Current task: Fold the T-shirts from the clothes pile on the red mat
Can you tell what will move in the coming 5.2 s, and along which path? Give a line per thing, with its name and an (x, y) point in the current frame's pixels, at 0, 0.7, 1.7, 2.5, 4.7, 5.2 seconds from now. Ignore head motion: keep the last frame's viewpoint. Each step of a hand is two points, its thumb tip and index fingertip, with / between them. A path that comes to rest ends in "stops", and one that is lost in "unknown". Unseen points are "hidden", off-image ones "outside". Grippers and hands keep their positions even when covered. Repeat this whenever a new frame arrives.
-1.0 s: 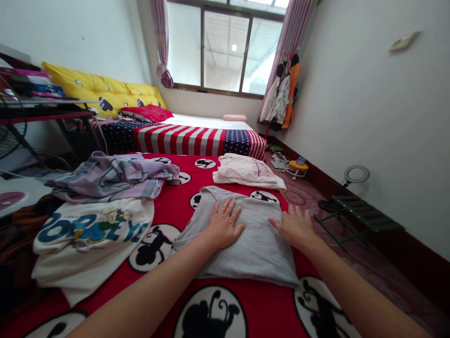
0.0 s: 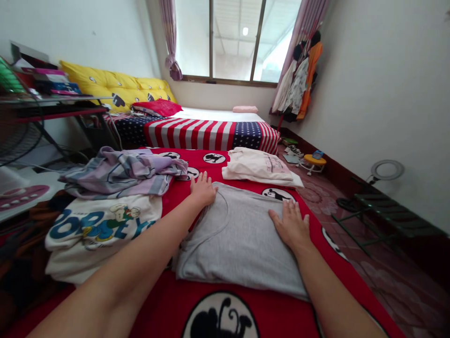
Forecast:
gray T-shirt: (241, 235) (243, 241) (249, 238) (258, 162) (258, 171) (258, 171)
left hand: (220, 186)/(216, 177) (190, 255)/(183, 252) (206, 242)/(209, 224) (233, 162)/(226, 154) (230, 214)/(226, 201) (230, 215)/(226, 201)
right hand: (273, 208)/(286, 200) (274, 209)/(282, 202) (287, 240)/(279, 210) (282, 163)/(289, 156) unknown

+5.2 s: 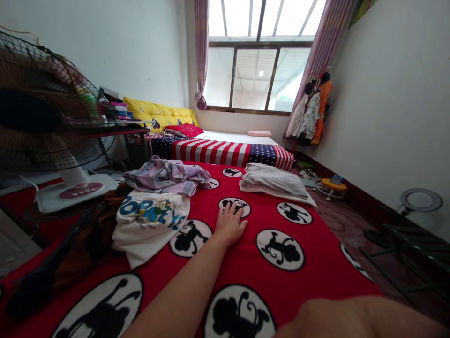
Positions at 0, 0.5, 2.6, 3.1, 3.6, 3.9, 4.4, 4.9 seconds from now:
lavender striped shirt: (165, 176) (165, 176) (240, 218) (240, 204) (251, 223) (245, 225) (244, 220) (244, 238)
left hand: (247, 221)/(243, 209) (243, 219)/(243, 208) (222, 214)/(231, 208) (203, 185)/(202, 182) (214, 199)/(213, 196) (235, 220)/(239, 212) (215, 202)/(215, 203) (193, 177)/(190, 176)

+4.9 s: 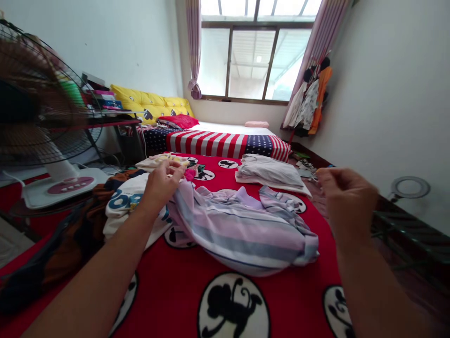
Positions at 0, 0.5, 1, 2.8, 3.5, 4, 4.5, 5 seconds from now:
lavender striped shirt: (239, 228) (238, 234) (241, 233) (234, 235) (234, 235) (233, 237) (254, 201) (244, 198)
left hand: (186, 169)/(182, 168) (215, 218)/(222, 194) (206, 195)/(200, 202) (186, 163)/(173, 148) (225, 227)/(224, 207) (208, 215)/(205, 215) (191, 139)/(197, 146) (193, 221)/(195, 219)
right hand: (318, 172)/(314, 173) (268, 226)/(264, 216) (303, 197)/(299, 193) (284, 186)/(289, 170) (257, 218)/(257, 208) (267, 211)/(269, 209) (385, 164)/(372, 168) (311, 268)/(304, 264)

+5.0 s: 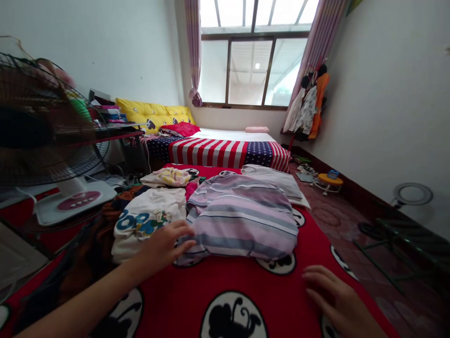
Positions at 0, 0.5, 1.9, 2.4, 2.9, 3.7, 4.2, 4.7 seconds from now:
lavender striped shirt: (243, 216) (239, 210) (240, 235) (240, 261) (240, 244) (237, 251) (238, 240) (240, 270)
left hand: (194, 241)/(197, 237) (200, 236)/(209, 231) (178, 238)/(183, 239) (173, 273)/(176, 277) (187, 247)/(183, 227) (137, 327)/(136, 317) (107, 270)/(104, 275) (125, 294)/(129, 286)
right hand: (308, 287)/(302, 282) (264, 239)/(257, 231) (332, 263)/(322, 252) (340, 290)/(335, 310) (311, 259)/(309, 264) (334, 336)/(329, 313) unknown

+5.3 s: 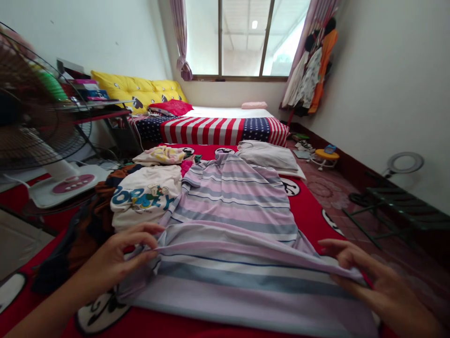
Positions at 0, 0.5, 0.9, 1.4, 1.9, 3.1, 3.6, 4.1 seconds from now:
lavender striped shirt: (238, 233) (235, 228) (234, 221) (234, 218) (235, 228) (241, 220) (238, 217) (235, 221)
left hand: (158, 250)/(152, 255) (147, 218)/(142, 222) (175, 213)/(176, 207) (174, 260)/(181, 270) (206, 256)/(215, 250) unknown
right hand: (330, 271)/(342, 274) (346, 271)/(343, 272) (319, 235)/(316, 223) (335, 281)/(324, 268) (321, 271)/(317, 269) (316, 182)/(319, 188) (267, 177)/(269, 174) (286, 178)/(290, 179)

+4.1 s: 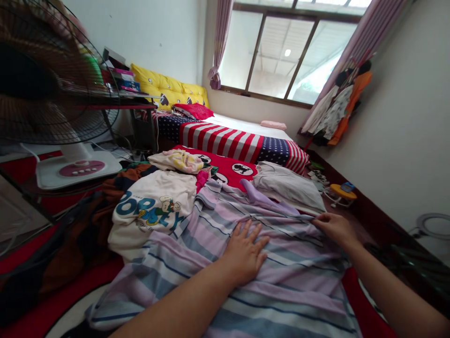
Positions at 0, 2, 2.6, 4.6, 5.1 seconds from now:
lavender striped shirt: (243, 255) (252, 257) (258, 262) (260, 275) (264, 283)
right hand: (313, 220)/(317, 223) (303, 228)/(302, 222) (302, 220)/(302, 210) unknown

